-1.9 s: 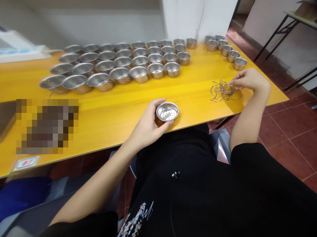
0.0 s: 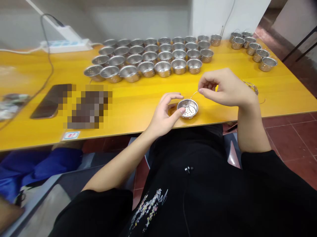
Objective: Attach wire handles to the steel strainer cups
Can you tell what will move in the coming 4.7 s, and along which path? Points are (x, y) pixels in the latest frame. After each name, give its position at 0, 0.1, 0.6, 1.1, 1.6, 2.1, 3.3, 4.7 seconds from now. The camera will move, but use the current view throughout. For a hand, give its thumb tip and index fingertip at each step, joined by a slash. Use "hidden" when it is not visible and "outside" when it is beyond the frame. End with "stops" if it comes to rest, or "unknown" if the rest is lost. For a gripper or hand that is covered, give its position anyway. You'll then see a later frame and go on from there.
perforated steel strainer cup: (187, 109) (188, 110) (187, 110) (185, 108) (184, 107) (183, 106) (180, 104) (175, 102)
curved wire handle: (193, 95) (190, 96) (190, 98) (190, 98) (190, 98) (189, 99) (185, 95) (191, 79)
left hand: (186, 109)/(183, 99) (184, 107)/(182, 103) (195, 125)/(186, 96) (193, 122)/(185, 93) (192, 123)/(181, 92) (192, 124)/(181, 92) (188, 120)/(177, 91) (185, 119)/(167, 85)
right hand: (197, 95)/(201, 95) (192, 97)/(198, 95) (189, 101)/(195, 99) (194, 100)/(196, 101) (194, 98)/(197, 98) (195, 99)/(195, 100) (182, 102)/(195, 106) (184, 86)/(198, 93)

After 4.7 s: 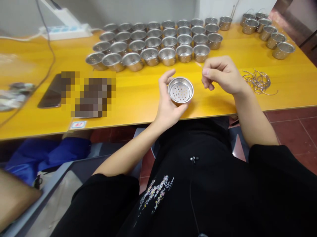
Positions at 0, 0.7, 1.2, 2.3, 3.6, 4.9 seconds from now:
curved wire handle: (199, 65) (191, 91) (191, 88) (194, 88) (195, 80) (192, 87)
right hand: (191, 72)/(205, 81) (191, 99)/(205, 100) (185, 86)/(198, 95) (183, 103)/(192, 101) (191, 82)/(208, 86) (192, 92)/(206, 93)

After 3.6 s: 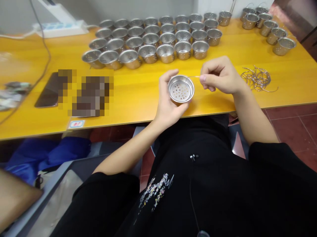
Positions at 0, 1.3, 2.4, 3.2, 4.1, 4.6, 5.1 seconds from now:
curved wire handle: (194, 77) (192, 85) (190, 90) (194, 82) (196, 62) (197, 68) (189, 85)
left hand: (190, 110)/(174, 74) (189, 108)/(176, 76) (191, 108)/(179, 79) (189, 109)/(174, 77) (190, 111)/(170, 73) (192, 109)/(178, 73) (194, 109)/(179, 75)
right hand: (190, 80)/(208, 83) (191, 89)/(205, 91) (186, 97)/(191, 86) (188, 94)/(198, 95) (193, 66)/(200, 73) (187, 83)/(195, 80) (186, 90)/(185, 89)

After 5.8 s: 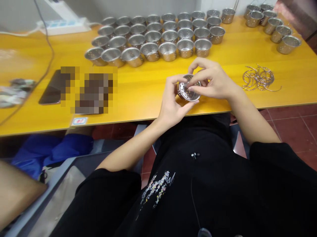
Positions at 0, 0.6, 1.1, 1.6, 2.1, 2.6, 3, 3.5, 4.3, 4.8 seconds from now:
perforated steel strainer cup: (189, 89) (188, 88) (189, 89) (190, 89) (181, 81) (180, 83) (179, 83) (170, 83) (176, 83) (177, 83)
curved wire handle: (189, 84) (188, 80) (187, 81) (188, 83) (190, 68) (190, 69) (190, 71) (190, 73) (192, 60) (191, 74)
left hand: (196, 110)/(182, 78) (195, 110)/(183, 74) (197, 111)/(184, 74) (196, 111)/(185, 76) (188, 104)/(171, 70) (189, 112)/(165, 75) (190, 106)/(165, 75) (185, 110)/(149, 73) (189, 102)/(161, 66) (189, 103)/(163, 67)
right hand: (186, 89)/(188, 87) (185, 82)/(188, 81) (185, 79)/(188, 80) (186, 85)/(187, 84) (185, 71)/(190, 73) (174, 93)/(181, 90) (171, 82)/(184, 83) (181, 71)/(194, 79) (196, 68)/(209, 71) (194, 81)/(205, 82)

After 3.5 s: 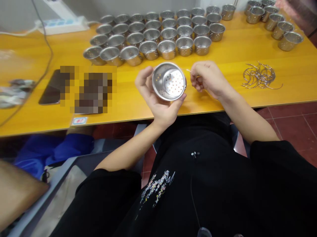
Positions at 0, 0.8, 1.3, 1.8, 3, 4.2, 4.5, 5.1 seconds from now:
perforated steel strainer cup: (169, 82) (175, 81) (176, 81) (178, 81) (180, 82) (178, 82) (178, 82) (177, 79)
curved wire handle: (189, 71) (191, 58) (191, 72) (192, 73) hidden hidden (201, 58) (196, 76)
left hand: (184, 109)/(148, 72) (189, 101)/(160, 65) (189, 102)/(162, 66) (188, 104)/(166, 67) (192, 104)/(168, 65) unknown
right hand: (180, 70)/(194, 77) (196, 66)/(208, 69) (194, 80)/(205, 81) (192, 81)/(204, 80) (177, 84)/(190, 81) (188, 88)/(195, 87) (195, 58)/(206, 61) (199, 89)/(207, 87)

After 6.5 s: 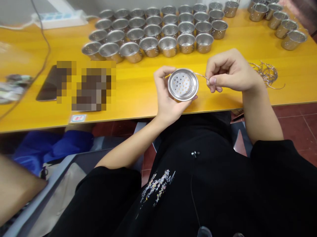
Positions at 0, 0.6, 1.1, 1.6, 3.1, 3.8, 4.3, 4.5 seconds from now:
perforated steel strainer cup: (183, 85) (184, 80) (189, 82) (194, 84) (193, 85) (193, 86) (190, 83) (189, 82)
curved wire handle: (200, 75) (200, 70) (202, 64) (201, 69) (209, 65) (209, 64) (205, 69) (200, 69)
left hand: (193, 113)/(173, 70) (192, 105)/(177, 63) (191, 108)/(181, 67) (194, 108)/(190, 69) (195, 109)/(189, 70) (193, 108)/(190, 75) (190, 105)/(185, 65) (184, 100)/(182, 62)
right hand: (198, 89)/(211, 84) (205, 73)/(213, 74) (203, 61)/(213, 69) (193, 67)/(210, 71) (208, 43)/(221, 64) (216, 41)/(221, 64) (196, 50)/(215, 68) (192, 60)/(213, 70)

